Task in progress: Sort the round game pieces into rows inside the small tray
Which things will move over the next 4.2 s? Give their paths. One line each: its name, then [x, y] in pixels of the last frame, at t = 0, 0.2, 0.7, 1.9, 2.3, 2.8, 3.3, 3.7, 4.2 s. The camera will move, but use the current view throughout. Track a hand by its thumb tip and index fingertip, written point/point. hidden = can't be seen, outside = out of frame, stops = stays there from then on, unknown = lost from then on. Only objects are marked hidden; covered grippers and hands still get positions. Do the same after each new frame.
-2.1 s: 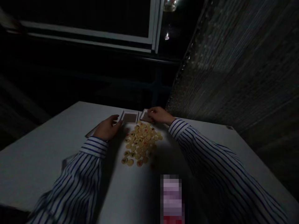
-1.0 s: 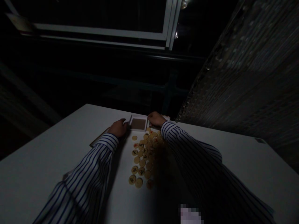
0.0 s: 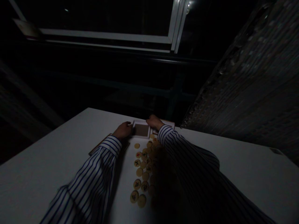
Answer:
small white square tray with brown base: [141, 129] [141, 129] [139, 126] [139, 117] [142, 121] [144, 122] [146, 123] [153, 124] [162, 131]
left hand: [132, 125]/[131, 123] [133, 125]/[132, 123] [131, 124]/[130, 121] [128, 120]/[126, 114] [131, 122]/[128, 118] [132, 124]/[130, 120] [134, 124]/[131, 120] [140, 126]/[137, 121] [147, 133]/[144, 127]

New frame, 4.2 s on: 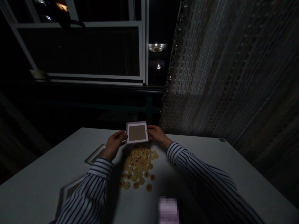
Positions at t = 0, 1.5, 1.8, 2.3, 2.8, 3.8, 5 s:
small white square tray with brown base: [137, 133] [154, 139] [157, 141] [161, 146] [166, 148] [169, 152] [176, 155]
left hand: [127, 134]/[126, 132] [145, 141]/[143, 137] [147, 143]/[146, 139] [151, 148]/[150, 143] [157, 154]/[154, 145] [159, 158]/[157, 151] [168, 164]/[165, 155]
right hand: [146, 130]/[145, 127] [165, 138]/[163, 134] [169, 140]/[167, 135] [173, 145]/[171, 139] [179, 148]/[176, 143] [182, 159]/[180, 148] [188, 167]/[187, 155]

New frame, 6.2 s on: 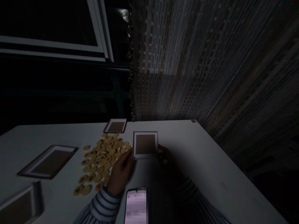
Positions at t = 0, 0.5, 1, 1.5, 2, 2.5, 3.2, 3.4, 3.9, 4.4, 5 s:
small white square tray with brown base: [145, 144] [146, 146] [145, 149] [146, 151] [147, 154] stops
left hand: [134, 158]/[132, 149] [136, 160]/[134, 150] [136, 162]/[136, 152] [137, 164]/[137, 154] [137, 166]/[138, 157] [137, 167]/[139, 160] [137, 168]/[140, 162] [137, 168]/[140, 162] [136, 167]/[137, 157] [123, 158]/[122, 152] [115, 161]/[116, 155]
right hand: [159, 156]/[158, 145] [158, 158]/[157, 145] [159, 162]/[156, 147] [159, 164]/[156, 150] [157, 165]/[151, 155] [159, 166]/[154, 159] [159, 165]/[155, 160] [158, 165]/[154, 160] [159, 163]/[156, 154] [164, 155]/[161, 150] [161, 155]/[157, 152]

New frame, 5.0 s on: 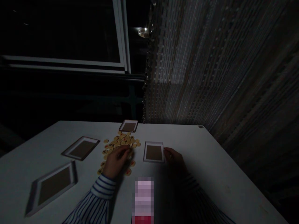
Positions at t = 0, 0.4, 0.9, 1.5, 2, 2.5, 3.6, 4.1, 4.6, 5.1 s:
round wooden game piece with red character: [133, 164] [133, 164] [133, 163] [133, 163] [133, 163] [133, 157] [143, 149] [148, 152] [150, 154] hidden
left hand: [129, 151]/[130, 147] [132, 152]/[133, 148] [133, 162]/[135, 156] [133, 164]/[134, 160] [133, 164]/[134, 161] [134, 159]/[135, 153] [144, 151]/[144, 148] [148, 155]/[149, 152] [149, 158]/[149, 153] [149, 158]/[148, 153]
right hand: [166, 152]/[164, 149] [157, 147]/[154, 143] [150, 156]/[147, 153] [149, 159]/[145, 155] [148, 159]/[144, 155] [149, 159]/[145, 155] [155, 152]/[152, 151] [157, 151]/[154, 151] [153, 154]/[150, 153] [153, 153]/[150, 153]

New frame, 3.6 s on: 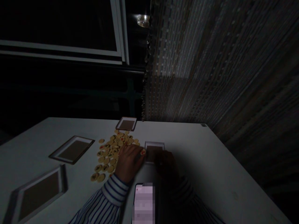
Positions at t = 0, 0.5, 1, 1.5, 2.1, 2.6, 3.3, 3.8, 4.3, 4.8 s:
round wooden game piece with red character: [143, 152] [149, 156] [150, 158] hidden hidden [151, 156] [152, 155] [156, 154] [162, 153] [164, 153]
left hand: [144, 154]/[145, 150] [148, 158]/[149, 154] [149, 161]/[149, 155] [150, 161]/[149, 155] [151, 158]/[150, 156] [150, 157]/[151, 155] [148, 157]/[150, 156] [144, 156]/[146, 154] [142, 159]/[145, 155] [143, 160]/[146, 155]
right hand: [157, 156]/[153, 154] [159, 154]/[155, 153] [154, 158]/[151, 156] [154, 156]/[151, 156] [153, 156]/[151, 157] [153, 158]/[150, 155] [152, 160]/[150, 157] [158, 159]/[155, 156] [164, 157]/[162, 153] [166, 159]/[163, 154]

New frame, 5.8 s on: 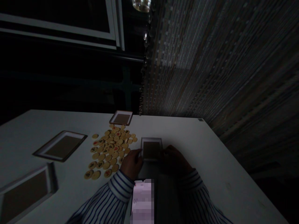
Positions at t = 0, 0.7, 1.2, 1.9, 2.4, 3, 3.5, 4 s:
right hand: [161, 157]/[160, 158] [160, 156]/[162, 159] [161, 154]/[162, 157] [163, 156]/[162, 158] [162, 158]/[160, 155] [161, 158]/[161, 160] [162, 157]/[160, 158] [163, 159]/[161, 152]

